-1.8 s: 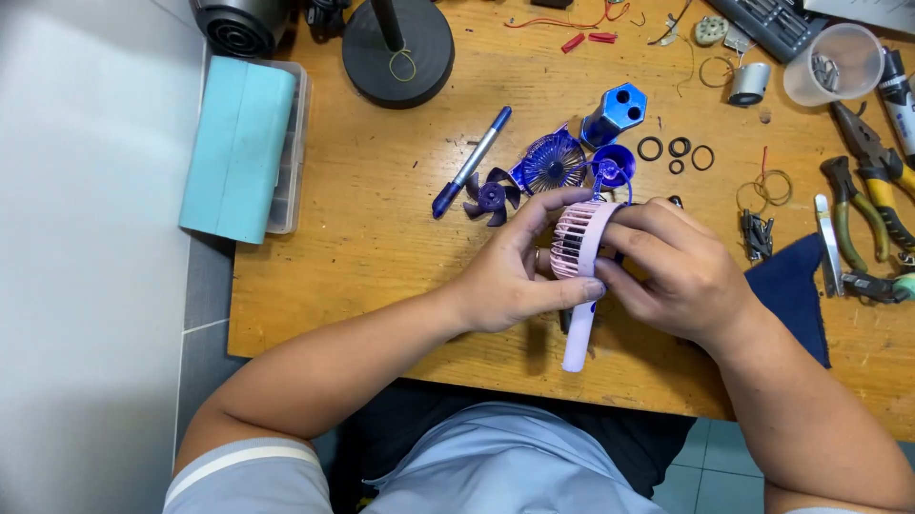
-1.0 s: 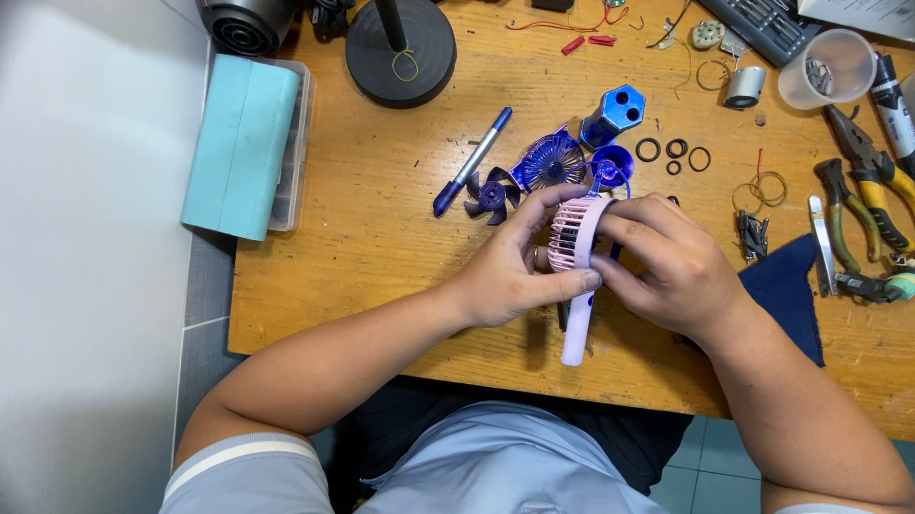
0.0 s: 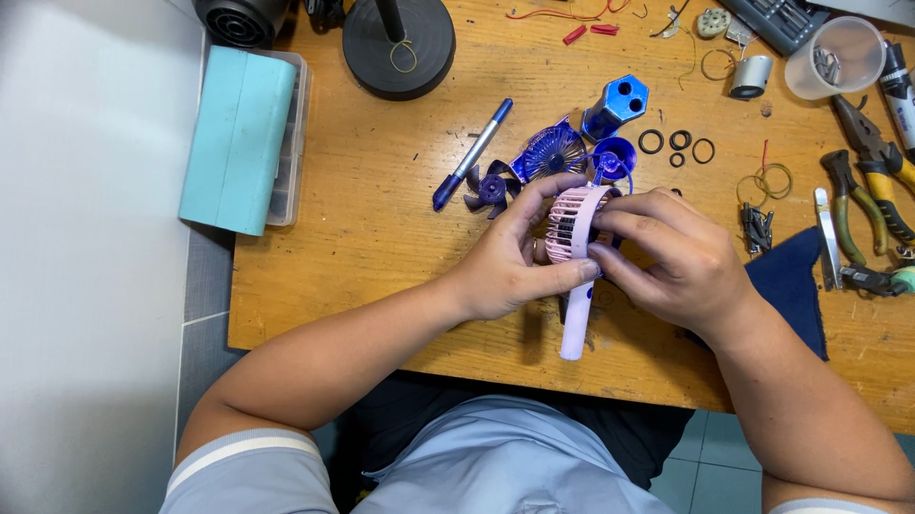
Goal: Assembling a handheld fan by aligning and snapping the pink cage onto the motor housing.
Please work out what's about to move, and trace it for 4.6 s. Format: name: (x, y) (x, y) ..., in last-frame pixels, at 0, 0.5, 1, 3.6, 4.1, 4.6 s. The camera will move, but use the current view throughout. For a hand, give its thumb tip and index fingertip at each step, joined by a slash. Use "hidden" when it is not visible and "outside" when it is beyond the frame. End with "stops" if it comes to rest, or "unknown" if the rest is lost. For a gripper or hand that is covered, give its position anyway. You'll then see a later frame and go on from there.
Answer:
left hand: (592, 270)/(585, 178) (591, 269)/(583, 177) (578, 270)/(576, 182) (580, 284)/(581, 188) (573, 275)/(584, 187) (561, 265)/(585, 172)
right hand: (589, 239)/(591, 225) (596, 235)/(601, 230) (693, 156)/(688, 141) unknown

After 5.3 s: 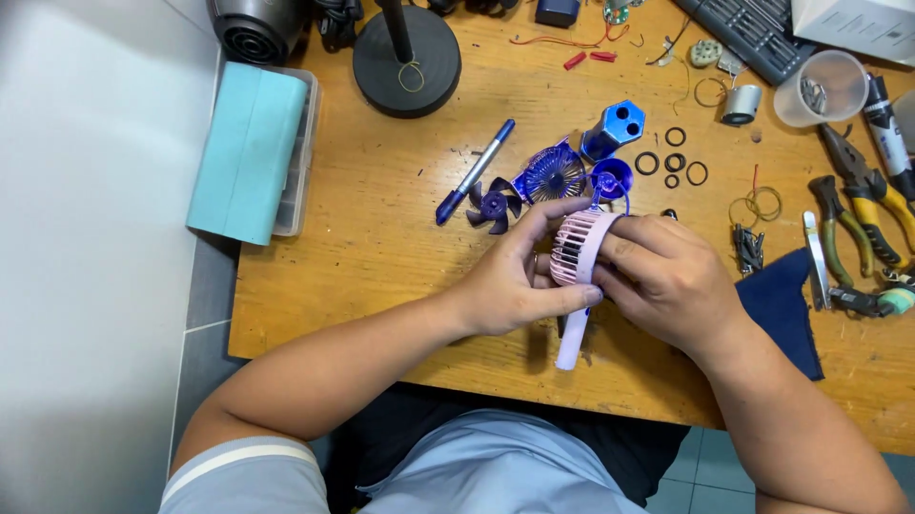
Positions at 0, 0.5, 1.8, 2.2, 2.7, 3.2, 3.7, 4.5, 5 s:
left hand: (593, 298)/(585, 202) (596, 298)/(588, 205) (584, 293)/(577, 202) stops

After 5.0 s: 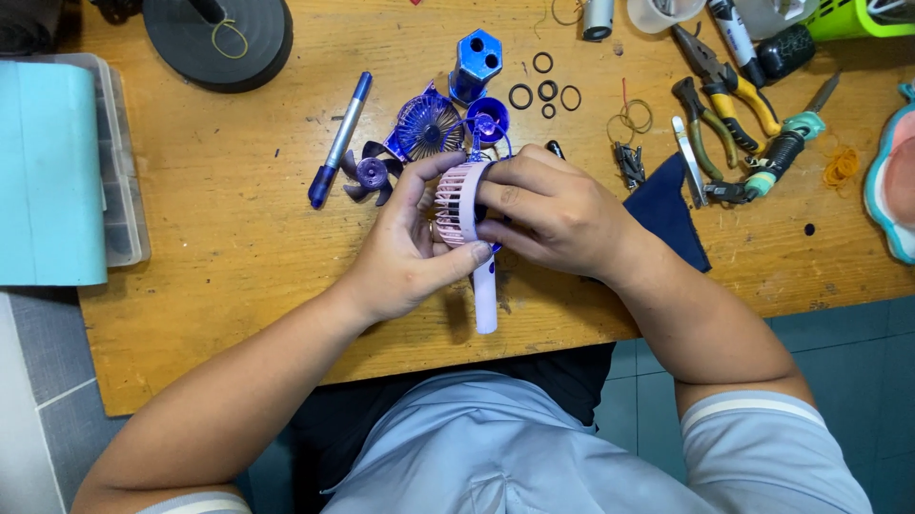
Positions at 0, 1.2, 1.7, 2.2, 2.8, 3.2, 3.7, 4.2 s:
left hand: (479, 247)/(458, 154) (483, 262)/(465, 166) (484, 262)/(467, 165) (446, 240)/(448, 146) (489, 258)/(459, 160) (494, 261)/(457, 160) (486, 262)/(466, 164) (478, 265)/(470, 166)

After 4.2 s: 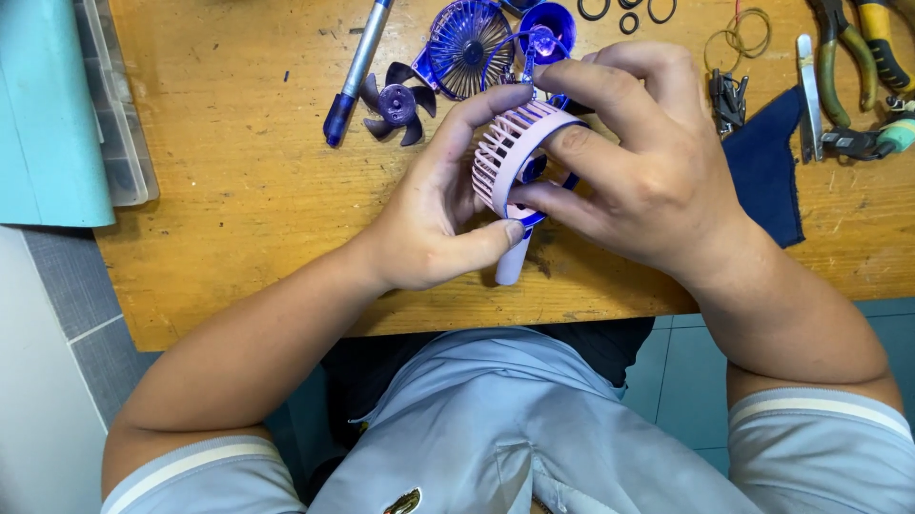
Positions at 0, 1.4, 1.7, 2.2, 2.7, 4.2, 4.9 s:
pink handheld fan body with cage: (520, 174) (530, 184) (529, 182) (527, 176) (533, 193) stops
left hand: (521, 223)/(522, 94) (528, 232)/(529, 99) (529, 228)/(526, 98) (536, 235)/(522, 96) (552, 258)/(517, 113) (545, 243)/(527, 113) (548, 244)/(531, 111)
right hand: (499, 177)/(547, 124) (516, 180)/(542, 139) (514, 174)/(548, 139) (517, 167)/(541, 129) (516, 204)/(516, 145) (530, 210)/(522, 140) (520, 211)/(526, 138)

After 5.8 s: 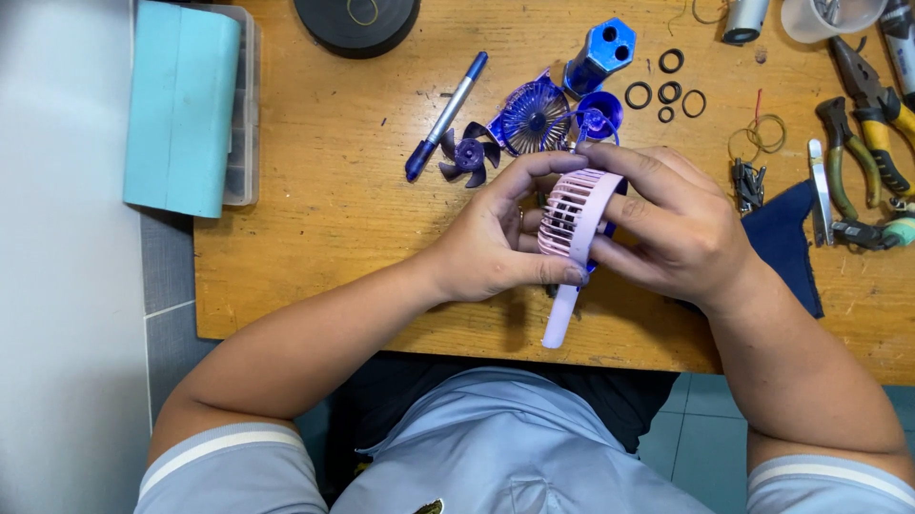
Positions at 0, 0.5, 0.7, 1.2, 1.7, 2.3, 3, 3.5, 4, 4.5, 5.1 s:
pink handheld fan body with cage: (578, 238) (576, 229) (574, 226) (574, 220) (575, 220) (574, 220) (575, 224) (570, 221) (568, 227) (567, 231) (566, 240)
left hand: (577, 279)/(580, 165) (564, 276)/(579, 162) (563, 270)/(575, 158) (567, 265)/(573, 157) (566, 268)/(573, 156) (569, 269)/(573, 156) (572, 265)/(577, 154) (571, 259)/(574, 150) (575, 263)/(576, 158) (571, 258)/(575, 159) (569, 255)/(582, 171)
right hand: (574, 234)/(581, 195) (570, 233)/(594, 185) (569, 229)/(595, 188) (564, 216)/(593, 179) (565, 223)/(583, 191) (569, 219)/(584, 183) (574, 226)/(589, 177) (577, 214)/(584, 185) (574, 220)/(602, 205) (574, 227)/(581, 201) (582, 232)/(583, 212)

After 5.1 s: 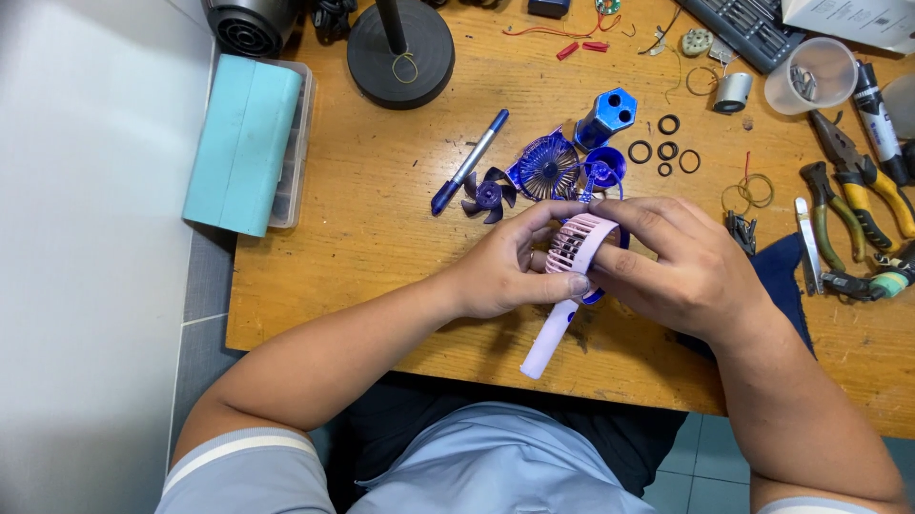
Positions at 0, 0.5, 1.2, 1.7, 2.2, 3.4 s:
right hand: (591, 264)/(592, 246) (587, 265)/(591, 245) (595, 260)/(585, 237) stops

